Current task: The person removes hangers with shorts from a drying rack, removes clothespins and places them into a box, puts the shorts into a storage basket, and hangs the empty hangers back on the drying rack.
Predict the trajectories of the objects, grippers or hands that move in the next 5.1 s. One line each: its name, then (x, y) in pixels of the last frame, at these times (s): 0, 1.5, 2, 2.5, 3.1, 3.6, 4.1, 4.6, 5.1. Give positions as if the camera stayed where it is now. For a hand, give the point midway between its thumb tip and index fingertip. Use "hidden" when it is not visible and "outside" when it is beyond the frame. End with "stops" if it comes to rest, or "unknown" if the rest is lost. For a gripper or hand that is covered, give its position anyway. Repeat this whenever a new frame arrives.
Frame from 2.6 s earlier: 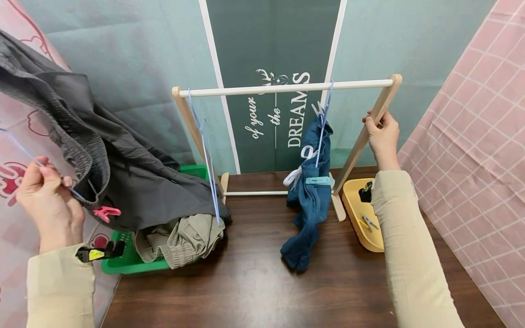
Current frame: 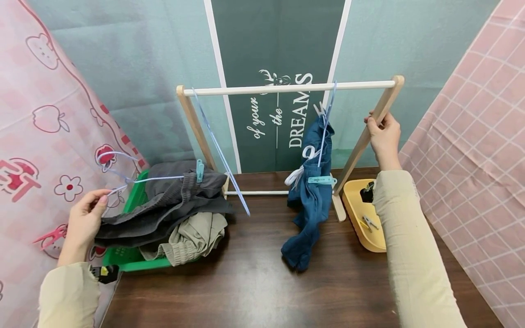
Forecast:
light blue wire hanger: (130, 183) (162, 183) (170, 182) (172, 181) (173, 183) (176, 185) (174, 185) (174, 179) (176, 176)
teal clothespin: (199, 170) (220, 181) (229, 180) (229, 180) (229, 180) (232, 182) stops
red clothespin: (49, 237) (73, 225) (86, 218) (86, 218) (86, 218) (86, 218) (86, 218) (87, 215) (89, 211)
left hand: (108, 194) (141, 191) (148, 189) (150, 188) (151, 189) (153, 190) (152, 190) (151, 185) (153, 183)
right hand: (377, 112) (399, 102) (336, 111) (277, 159) (253, 178) (242, 177) (235, 179) (238, 180) (242, 179)

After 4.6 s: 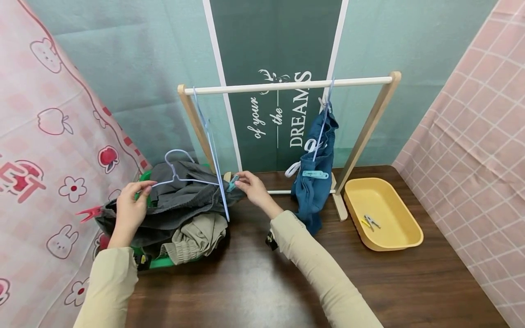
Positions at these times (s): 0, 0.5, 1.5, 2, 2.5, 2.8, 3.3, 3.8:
teal clothespin: (233, 183) (235, 184) (241, 182) (253, 171) (258, 158) (257, 144) (285, 120) (327, 121)
right hand: (239, 180) (242, 178) (252, 176) (266, 167) (271, 155) (272, 142) (302, 121) (347, 120)

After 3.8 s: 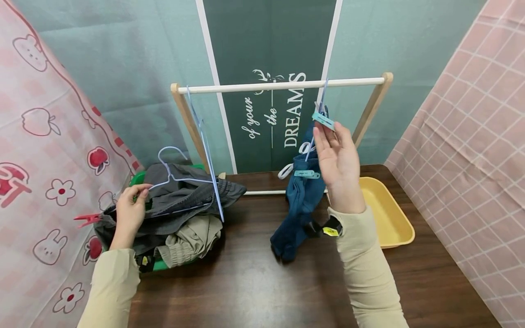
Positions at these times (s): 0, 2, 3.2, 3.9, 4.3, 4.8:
teal clothespin: (323, 120) (371, 215) (374, 219) stops
right hand: (342, 120) (381, 218) unknown

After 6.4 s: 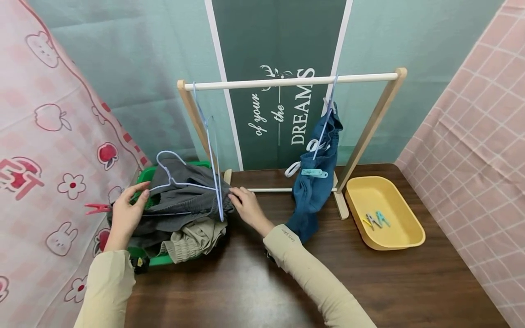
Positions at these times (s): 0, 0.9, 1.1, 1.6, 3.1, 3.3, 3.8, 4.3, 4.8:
dark gray shorts: (174, 200) (172, 197) (175, 197) (180, 196) (188, 195) (186, 195) (186, 196) (178, 201) (176, 207)
light blue wire hanger: (171, 182) (187, 170) (186, 172) (198, 171) (218, 175) (218, 174) (226, 171) (230, 174) (233, 178)
red clothespin: (97, 209) (106, 180) (105, 184) (114, 186) (141, 172) (139, 171) (143, 168) (151, 169) (156, 171)
left hand: (147, 186) (97, 196) (104, 193) (118, 193) (137, 188) (135, 188) (139, 183) (144, 181) (151, 181)
right hand: (232, 194) (241, 193) (241, 194) (248, 195) (256, 166) (247, 155) (188, 153) (167, 165) (159, 165)

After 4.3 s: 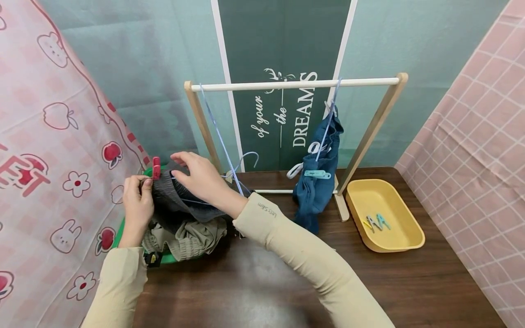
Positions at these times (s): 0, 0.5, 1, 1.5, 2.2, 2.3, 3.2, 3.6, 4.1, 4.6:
light blue wire hanger: (234, 174) (237, 178) (239, 180) (237, 177) (222, 178) (223, 177) (213, 174) (198, 173) (183, 172) (181, 172)
red clothespin: (157, 168) (163, 170) (167, 171) (173, 167) (190, 140) (197, 136) (254, 115) (277, 109) (327, 104) (388, 128)
left hand: (149, 179) (156, 180) (157, 180) (154, 180) (143, 184) (142, 184) (131, 189) (118, 197) (106, 204) (105, 206)
right hand: (173, 164) (165, 164) (169, 170) (179, 161) (198, 135) (205, 131) (265, 110) (290, 105) (344, 99) (404, 123)

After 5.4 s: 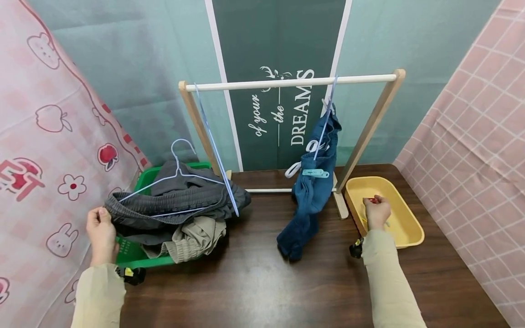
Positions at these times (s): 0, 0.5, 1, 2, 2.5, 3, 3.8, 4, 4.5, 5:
light blue wire hanger: (179, 173) (180, 173) (180, 174) (180, 174) (180, 175) (179, 179) (180, 187) (181, 185) (183, 182) (176, 183)
red clothespin: (373, 200) (364, 209) stops
left hand: (102, 209) (104, 208) (104, 208) (103, 209) (104, 210) (104, 212) (107, 212) (110, 208) (139, 196) (136, 201)
right hand: (378, 199) (367, 211) (373, 215) (377, 140) (329, 134) (277, 171) (239, 201) (241, 198) (244, 195) (242, 189)

